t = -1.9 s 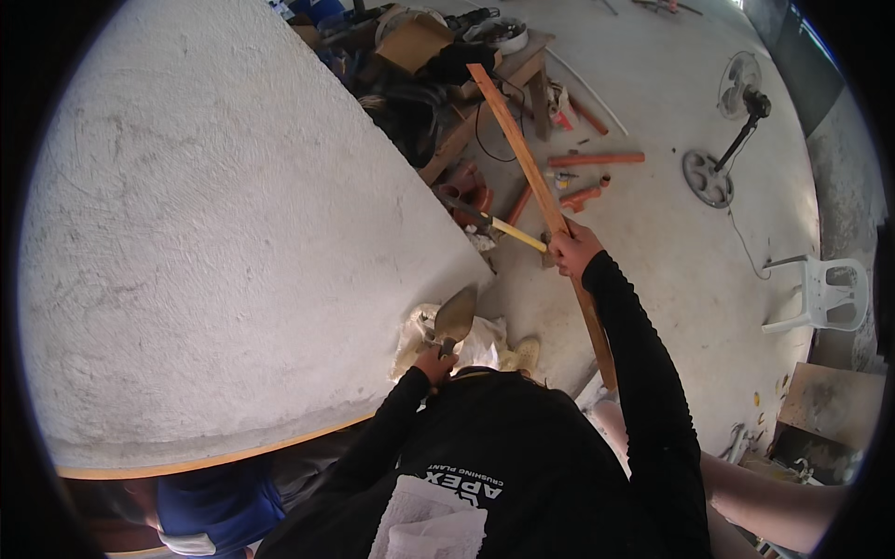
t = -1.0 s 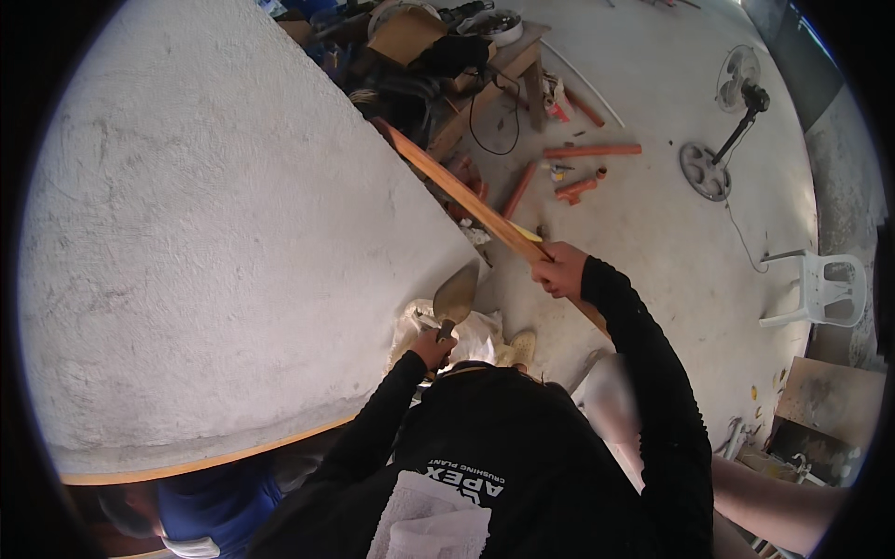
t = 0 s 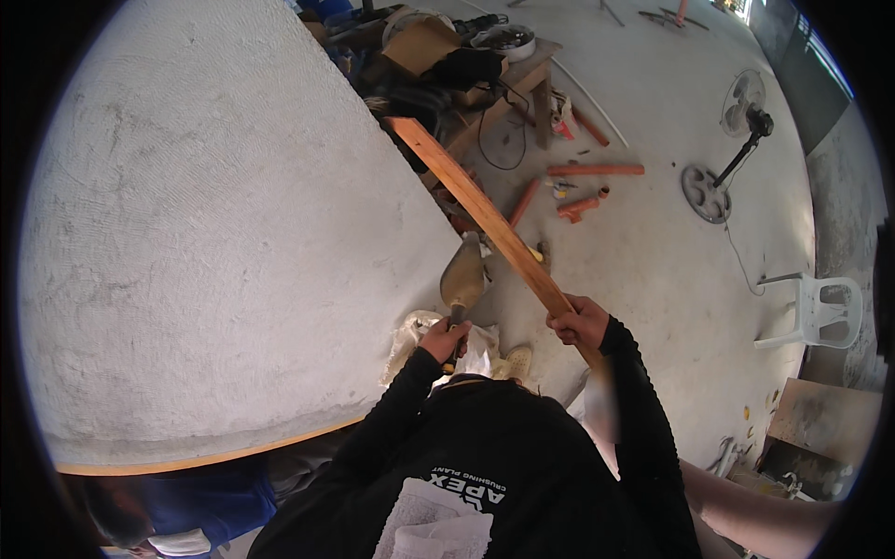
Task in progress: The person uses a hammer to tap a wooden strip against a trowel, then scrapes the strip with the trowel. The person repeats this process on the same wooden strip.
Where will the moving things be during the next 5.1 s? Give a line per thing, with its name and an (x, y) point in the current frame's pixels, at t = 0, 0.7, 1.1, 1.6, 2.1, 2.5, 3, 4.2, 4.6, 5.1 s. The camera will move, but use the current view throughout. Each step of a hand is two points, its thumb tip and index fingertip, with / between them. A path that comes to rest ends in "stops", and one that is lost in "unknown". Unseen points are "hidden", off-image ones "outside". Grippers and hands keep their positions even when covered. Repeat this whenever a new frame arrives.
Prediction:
long wooden strip with angled end: (529, 268) (548, 251) (523, 272) (522, 271) (550, 240) (530, 249) (562, 235) (536, 271) (543, 287) (546, 281)
trowel with black and yellow handle: (460, 289) (444, 314) (441, 318) (423, 370) (437, 404) (438, 413) (446, 408) (478, 267) (488, 215) (525, 206)
left hand: (469, 323)/(463, 331) (455, 341)/(450, 354) (447, 346)/(443, 357) (436, 392)/(429, 404) (450, 429)/(439, 436) (451, 438)/(440, 445) (462, 437)/(449, 443) (503, 310)/(503, 309) (538, 278)/(536, 269) (569, 296)/(551, 264)
right hand: (556, 323)/(549, 319) (553, 286)/(546, 269) (544, 313)/(531, 284) (551, 315)/(537, 272) (572, 277)/(560, 240) (569, 286)/(546, 252) (566, 269)/(554, 242) (604, 335)/(601, 301) (594, 299)/(597, 286) (540, 250)/(549, 234)

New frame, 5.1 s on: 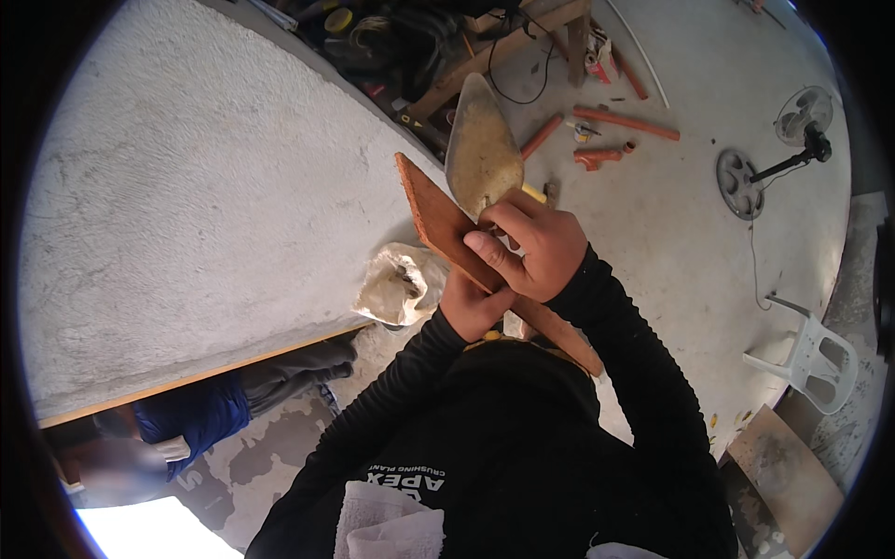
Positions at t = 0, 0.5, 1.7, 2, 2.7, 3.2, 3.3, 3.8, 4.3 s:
long wooden strip with angled end: (482, 273) (486, 273) (464, 286) (458, 283) (454, 296) (455, 301) (454, 295) (450, 293) (437, 296)
trowel with black and yellow handle: (485, 175) (481, 186) (469, 188) (462, 189) (470, 204) (464, 208) (466, 202) (451, 207) (441, 214)
left hand: (514, 288)/(504, 246) (525, 293)/(511, 262) (514, 305)/(502, 279) (512, 306)/(501, 280) (516, 312)/(506, 285) (514, 313)/(511, 292) (511, 310)/(509, 288) (492, 306)/(484, 283) (491, 310)/(482, 287)
right hand: (470, 246)/(492, 223) (495, 224)/(493, 251) (475, 270)/(491, 284) (482, 263)/(483, 286) (468, 291)/(485, 296) (475, 289)/(487, 299) (472, 293)/(488, 296) (429, 324)/(481, 299) (430, 319)/(465, 294)

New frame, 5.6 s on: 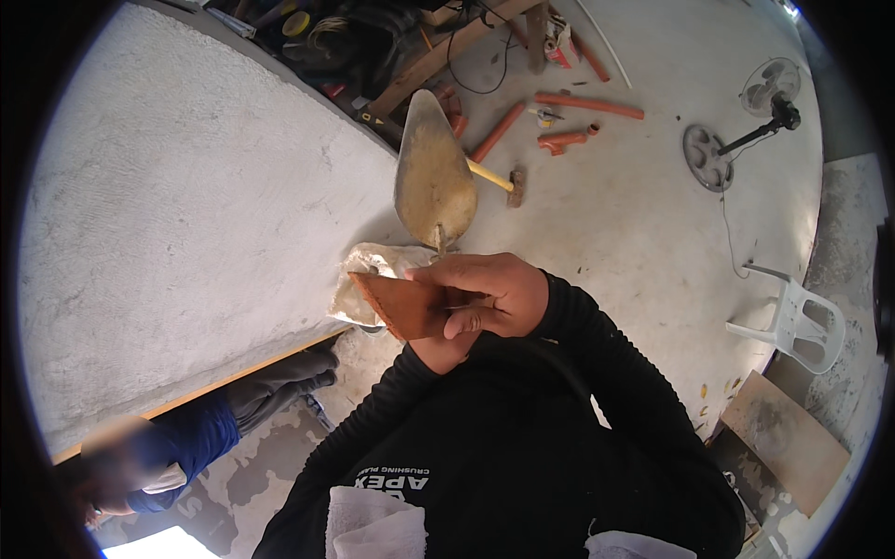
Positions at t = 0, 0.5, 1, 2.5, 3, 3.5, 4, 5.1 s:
long wooden strip with angled end: (427, 310) (417, 327) (415, 308) (410, 300) (422, 310) (421, 308) (432, 308) (455, 301)
trowel with black and yellow handle: (436, 203) (456, 207) (433, 210) (438, 210) (409, 216) (432, 213) (435, 214) (445, 219)
left hand: (483, 313)/(477, 288) (476, 330)/(478, 305) (473, 309)/(467, 290) (482, 311)/(471, 284) (483, 317)/(469, 289) (460, 294)/(467, 282) (484, 299)/(483, 280) (505, 303)/(492, 286)
right hand: (445, 334)/(415, 275) (434, 347)/(427, 298) (412, 321)/(414, 280) (425, 291)/(448, 300) (437, 293)/(455, 304) (445, 295)/(456, 305) (455, 298)/(462, 311) (464, 290)/(470, 295)

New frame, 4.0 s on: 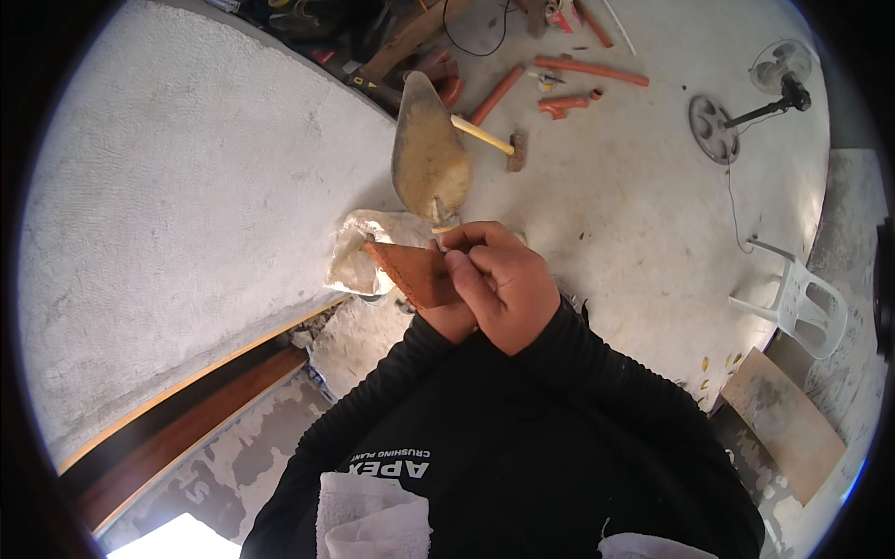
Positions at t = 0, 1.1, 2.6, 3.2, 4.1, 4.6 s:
long wooden strip with angled end: (431, 277) (455, 268) (352, 447) (343, 463) (317, 452) (343, 452)
trowel with black and yellow handle: (432, 176) (444, 181) (327, 380) (298, 404) (277, 409) (290, 405)
left hand: (486, 266)/(485, 246) (509, 270)/(495, 252) (359, 442)/(341, 414) (355, 457)/(330, 437) (333, 446)/(314, 439) (339, 445)/(328, 439)
right hand: (455, 266)/(464, 280) (466, 257)/(472, 262) (371, 459)/(338, 440) (342, 468)/(322, 463) (252, 438)/(304, 438) (281, 449)/(333, 441)

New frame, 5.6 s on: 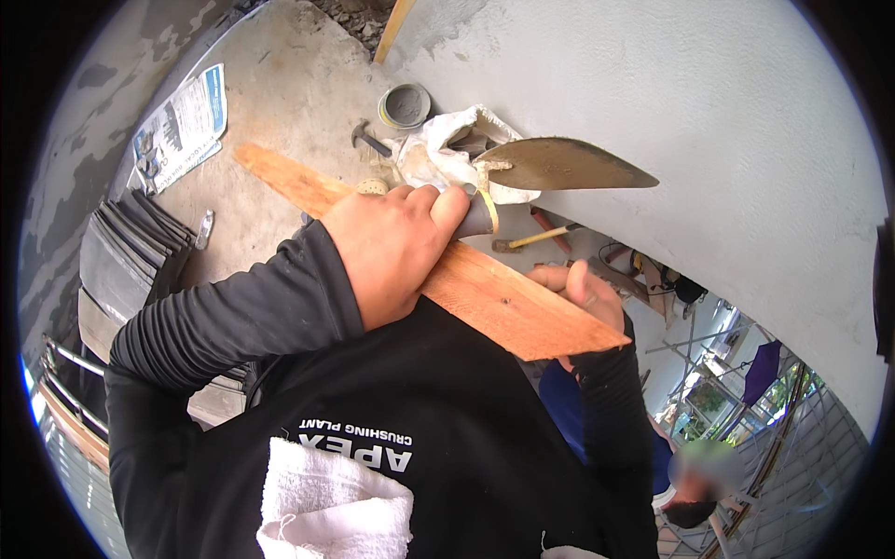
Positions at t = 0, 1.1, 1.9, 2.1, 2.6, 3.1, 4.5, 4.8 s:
long wooden strip with angled end: (434, 268) (409, 264) (414, 260) (422, 259) (422, 272) (432, 249) (245, 131) (272, 116)
trowel with black and yellow handle: (524, 168) (474, 169) (468, 175) (481, 171) (482, 199) (489, 184) (292, 101) (305, 103)
left hand: (409, 257)/(435, 216) (391, 265)/(400, 220) (389, 269)/(397, 226) (398, 264)/(407, 219) (397, 275)/(410, 233) (400, 254)/(416, 212) (251, 135)/(261, 121) (276, 122)/(287, 108)
right hand: (585, 261)/(500, 281) (492, 294)/(485, 289) (473, 284)/(469, 280) (477, 280)/(475, 272) (473, 291)/(473, 285) (477, 264)/(471, 258) (362, 281)/(367, 286) (361, 181)/(365, 182)

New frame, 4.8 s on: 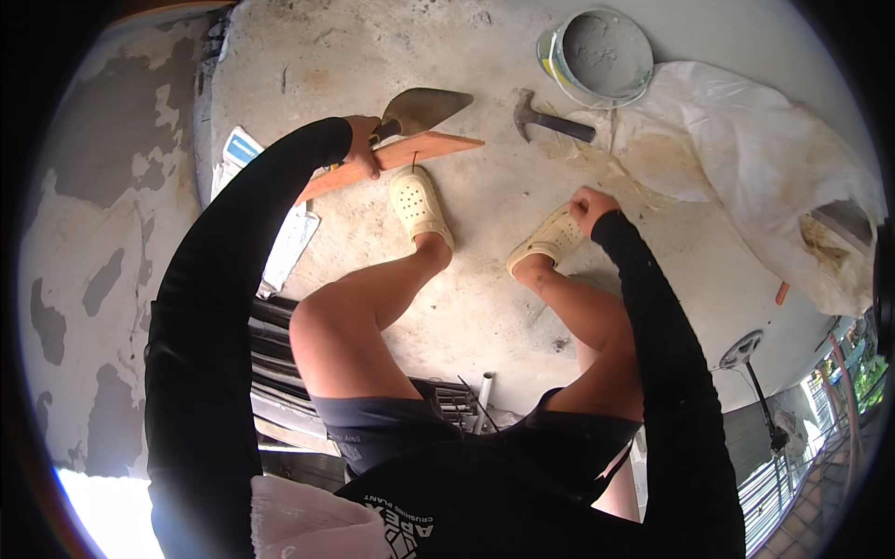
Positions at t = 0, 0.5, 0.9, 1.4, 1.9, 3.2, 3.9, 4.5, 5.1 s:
long wooden strip with angled end: (357, 168) (450, 120) (392, 135) (374, 144) (388, 151) (384, 158) stops
trowel with black and yellow handle: (400, 119) (452, 101) (442, 107) (436, 119) stops
claw hammer with black handle: (550, 122) (539, 120) (535, 183) (467, 137) (488, 151) (459, 190) (450, 192) (464, 190) (456, 191)
left hand: (371, 179)/(374, 136) (439, 138)/(444, 114) (451, 135)/(455, 127) (447, 141)/(451, 121) (474, 160)/(483, 143) (444, 171)/(445, 164) stops
right hand: (569, 206)/(575, 204) (560, 138)/(563, 118) (544, 201)/(558, 190) (488, 147)/(495, 128) (514, 166)/(522, 150) (486, 212)/(486, 185) (461, 215)/(465, 205) (490, 221)/(488, 207) (469, 220)/(470, 207)

